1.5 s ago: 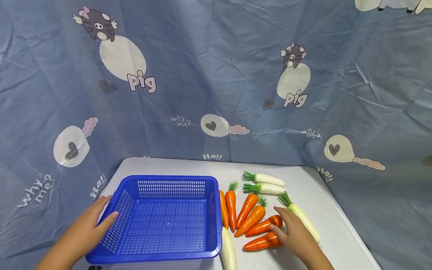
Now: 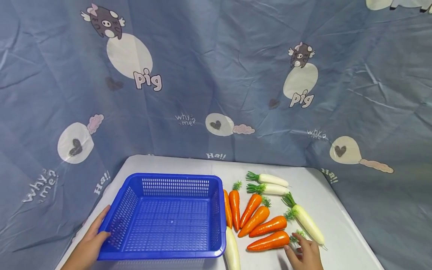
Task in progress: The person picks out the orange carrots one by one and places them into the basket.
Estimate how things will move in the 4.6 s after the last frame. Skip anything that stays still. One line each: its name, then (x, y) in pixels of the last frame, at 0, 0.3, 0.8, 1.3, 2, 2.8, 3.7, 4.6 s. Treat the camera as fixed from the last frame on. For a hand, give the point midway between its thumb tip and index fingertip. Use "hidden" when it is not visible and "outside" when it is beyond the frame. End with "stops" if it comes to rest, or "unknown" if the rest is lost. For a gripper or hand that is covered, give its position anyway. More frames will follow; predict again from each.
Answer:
right hand: (284, 240) (283, 239) (277, 235) (270, 230) (269, 231) (273, 230) (273, 230) (270, 226)

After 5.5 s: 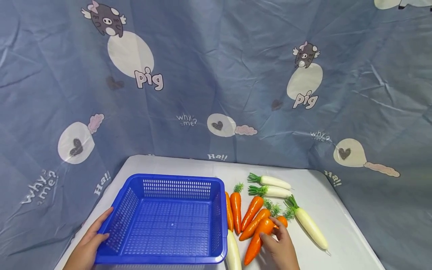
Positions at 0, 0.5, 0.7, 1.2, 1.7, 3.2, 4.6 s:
orange carrot with green top: (259, 239) (253, 238) (252, 237) (246, 234) (238, 233) (213, 226) (197, 212)
right hand: (260, 224) (255, 221) (253, 220) (246, 217) (237, 214) (212, 207) (195, 194)

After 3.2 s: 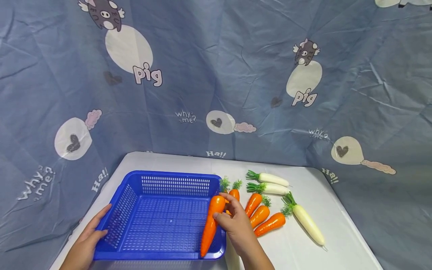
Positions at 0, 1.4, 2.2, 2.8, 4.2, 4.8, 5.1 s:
orange carrot with green top: (212, 223) (196, 209) (179, 200) (166, 199) (144, 211) (141, 219) (140, 222)
right hand: (211, 204) (194, 191) (177, 182) (161, 181) (141, 195) (138, 205) (138, 206)

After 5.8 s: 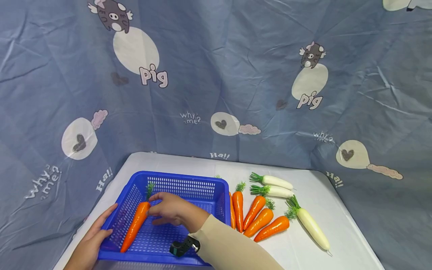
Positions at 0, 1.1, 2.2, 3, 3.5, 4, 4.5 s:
right hand: (142, 208) (161, 199) (186, 199) (210, 198) (221, 200) (227, 203) (233, 207)

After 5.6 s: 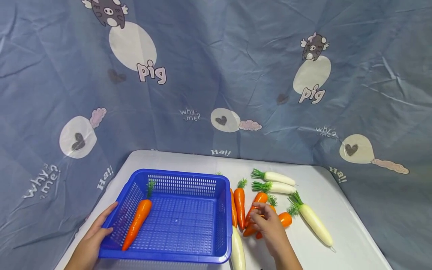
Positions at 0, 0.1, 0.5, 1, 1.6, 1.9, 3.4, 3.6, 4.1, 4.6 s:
right hand: (246, 209) (248, 209) (256, 210) (263, 213) (267, 215) (271, 217) (278, 214) stops

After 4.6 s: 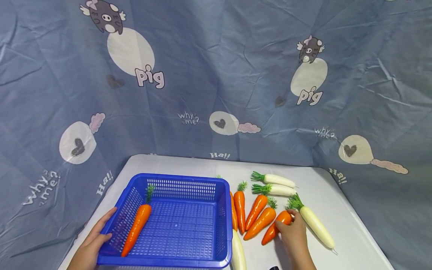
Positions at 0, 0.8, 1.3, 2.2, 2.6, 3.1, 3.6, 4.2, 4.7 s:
orange carrot with green top: (277, 227) (280, 228) (281, 227) (275, 224) (270, 224) (264, 222) (254, 219) (245, 217) (238, 216)
right hand: (278, 216) (280, 216) (283, 216) (277, 213) (271, 212) (265, 209) (255, 205) (246, 202) (239, 199)

